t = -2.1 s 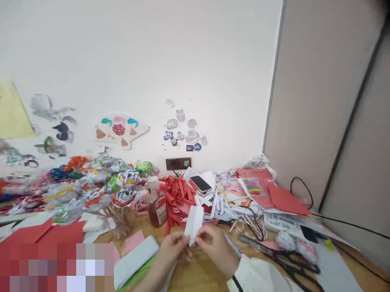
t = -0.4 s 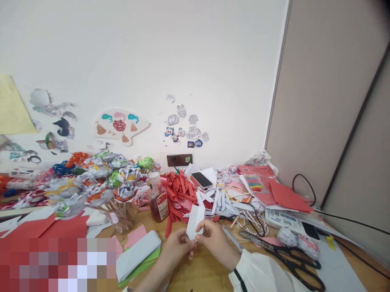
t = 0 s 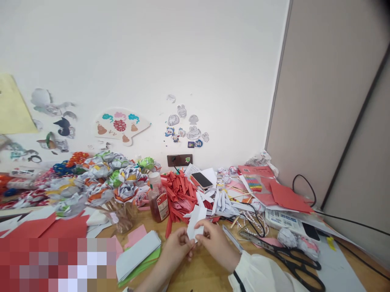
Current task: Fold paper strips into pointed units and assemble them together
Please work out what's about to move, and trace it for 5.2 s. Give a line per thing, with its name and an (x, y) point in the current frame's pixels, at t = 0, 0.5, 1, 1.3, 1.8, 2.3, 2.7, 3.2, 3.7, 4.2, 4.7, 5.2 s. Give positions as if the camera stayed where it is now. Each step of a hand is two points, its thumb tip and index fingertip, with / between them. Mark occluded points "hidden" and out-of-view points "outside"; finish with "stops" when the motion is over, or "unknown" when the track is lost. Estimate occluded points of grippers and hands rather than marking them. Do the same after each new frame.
white paper strip folded into a pointed unit: (196, 221) (195, 222) (189, 236) (193, 248) (193, 247) (195, 247) (201, 251) (199, 253) (201, 254) (199, 257) (201, 251) (195, 223)
left hand: (200, 237)/(194, 239) (201, 241)/(196, 238) (195, 235)/(196, 231) (200, 240)/(200, 243) (196, 234)/(198, 235) (195, 235)/(193, 233) (197, 233)/(198, 241) (195, 230)/(194, 241) (195, 232)/(195, 243) (194, 234)/(195, 247) (194, 236)/(197, 244) (188, 224)/(187, 227)
right hand: (199, 237)/(194, 230) (200, 235)/(198, 223) (196, 245)/(195, 229) (201, 224)/(199, 230) (200, 227)/(196, 234) (201, 230)/(197, 231) (200, 233)/(195, 234) (199, 236)/(193, 236) (196, 236)/(197, 237) (196, 236)/(197, 240) (200, 233)/(199, 239) (196, 239)/(190, 240)

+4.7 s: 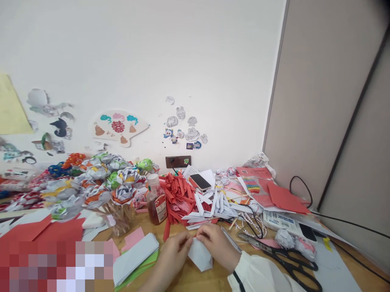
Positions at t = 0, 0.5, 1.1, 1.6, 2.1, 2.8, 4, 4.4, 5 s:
white paper strip folded into a pointed unit: (200, 254) (193, 225) (193, 222) (193, 223) (193, 225) (198, 232) (194, 235) stops
left hand: (193, 238)/(195, 247) (186, 227)/(185, 229) (192, 232)/(189, 238) (199, 238)/(192, 240) (198, 238)/(192, 240) (194, 238)/(189, 243) (188, 227)/(186, 232) (189, 229)/(190, 235) (188, 229)/(189, 229)
right hand: (199, 235)/(197, 241) (194, 241)/(188, 242) (196, 234)/(194, 238) (197, 235)/(197, 236) (198, 236)/(195, 231) (206, 219)/(204, 216) (203, 228)/(201, 228) (202, 232)/(197, 231) (201, 229)/(198, 230)

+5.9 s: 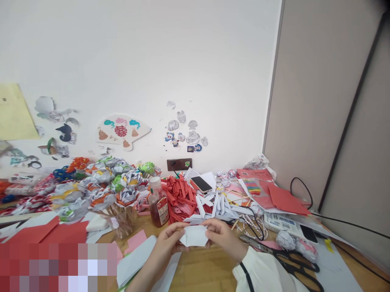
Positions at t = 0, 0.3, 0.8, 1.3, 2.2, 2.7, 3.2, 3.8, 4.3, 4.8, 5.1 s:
white paper strip folded into a pointed unit: (195, 236) (196, 235) (194, 239) (196, 242) (199, 250) (197, 250) (196, 250) (201, 256) (188, 228) (192, 233) (193, 231)
left hand: (188, 229)/(190, 226) (188, 232)/(189, 227) (189, 229)/(188, 235) (194, 238)/(191, 240) (199, 241)/(194, 248) (198, 244)/(195, 249) (196, 243)/(193, 249) (199, 258)/(194, 263) (195, 236)/(188, 239) (188, 229)/(186, 232) (187, 230)/(189, 225)
right hand: (204, 232)/(200, 227) (205, 230)/(203, 225) (202, 233)/(199, 236) (200, 236)/(199, 239) (197, 242)/(197, 245) (202, 241)/(197, 244) (204, 240)/(199, 242) (202, 237)/(198, 232) (195, 240)/(196, 237) (200, 232)/(200, 233) (203, 229)/(200, 226)

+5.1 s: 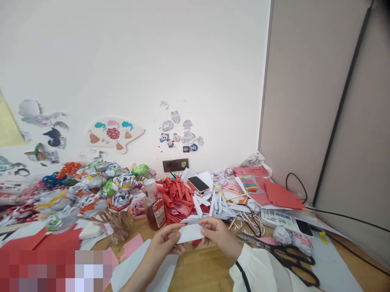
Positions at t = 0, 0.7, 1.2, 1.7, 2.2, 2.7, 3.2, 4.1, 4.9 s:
white paper strip folded into a pointed unit: (190, 233) (192, 238) (193, 245) (194, 246) (192, 242) (192, 239) (192, 243) (191, 232) (191, 239)
left hand: (184, 233)/(186, 227) (188, 234)/(185, 239) (192, 240)/(189, 243) (194, 240)/(189, 244) (191, 238)/(185, 241) (188, 241)/(185, 240) (194, 245)/(191, 248) (186, 231)/(185, 237) (192, 239)/(186, 246)
right hand: (200, 230)/(198, 227) (199, 234)/(194, 235) (196, 239)/(196, 246) (196, 239)/(195, 249) (196, 242)/(193, 244) (195, 240)/(192, 238) (197, 245)/(193, 240) (201, 230)/(196, 237) (196, 238)/(196, 243)

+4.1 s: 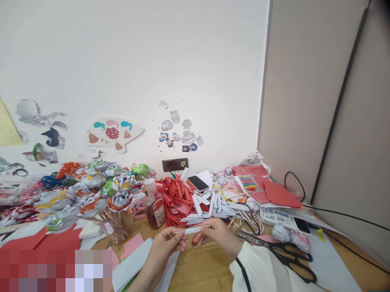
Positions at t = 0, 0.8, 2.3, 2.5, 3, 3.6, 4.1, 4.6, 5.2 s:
white paper strip folded into a pointed unit: (191, 230) (191, 238) (203, 222) (203, 222) (203, 222) hidden hidden hidden hidden
white rectangular paper strip: (169, 269) (169, 269) (169, 269) (170, 271) (175, 248) (188, 249) (190, 250) (191, 243) (194, 245)
left hand: (186, 230)/(185, 235) (192, 238)/(186, 245) (177, 252)/(174, 257) (172, 249)/(174, 256) (177, 231)/(174, 243) (186, 230)/(187, 237) (193, 239)/(185, 248) (192, 237)/(194, 243) (201, 251)/(206, 238)
right hand: (201, 229)/(196, 236) (196, 236)/(196, 241) (207, 217)/(211, 227) (207, 220)/(211, 230) (201, 228)/(204, 237) (192, 241)/(198, 245) (193, 238)/(201, 244) (193, 238)/(201, 248) (191, 240)/(199, 251)

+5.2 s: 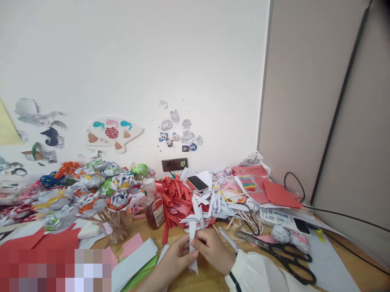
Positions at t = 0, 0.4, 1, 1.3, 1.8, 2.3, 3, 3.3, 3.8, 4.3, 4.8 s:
white rectangular paper strip: (193, 246) (193, 245) (192, 241) (190, 239) (186, 237) (188, 242) (190, 245) (190, 247) (190, 249) (193, 245) (193, 241)
left hand: (200, 251)/(205, 238) (197, 251)/(205, 238) (195, 245)/(200, 232) (192, 240)/(195, 230) (186, 233)/(189, 231) (197, 259)/(198, 237) (196, 246)/(200, 241) (196, 244)/(198, 241) (196, 242)/(194, 249) (196, 244)/(193, 251) (198, 254)/(195, 253)
right hand: (191, 240)/(199, 251) (193, 236)/(200, 250) (196, 230)/(201, 242) (201, 230)/(195, 217) (202, 231)/(195, 224) (196, 239)/(196, 240) (198, 235)/(198, 231) (197, 231)/(198, 224) (195, 235)/(196, 227) (199, 231)/(198, 227) (199, 228)/(200, 225)

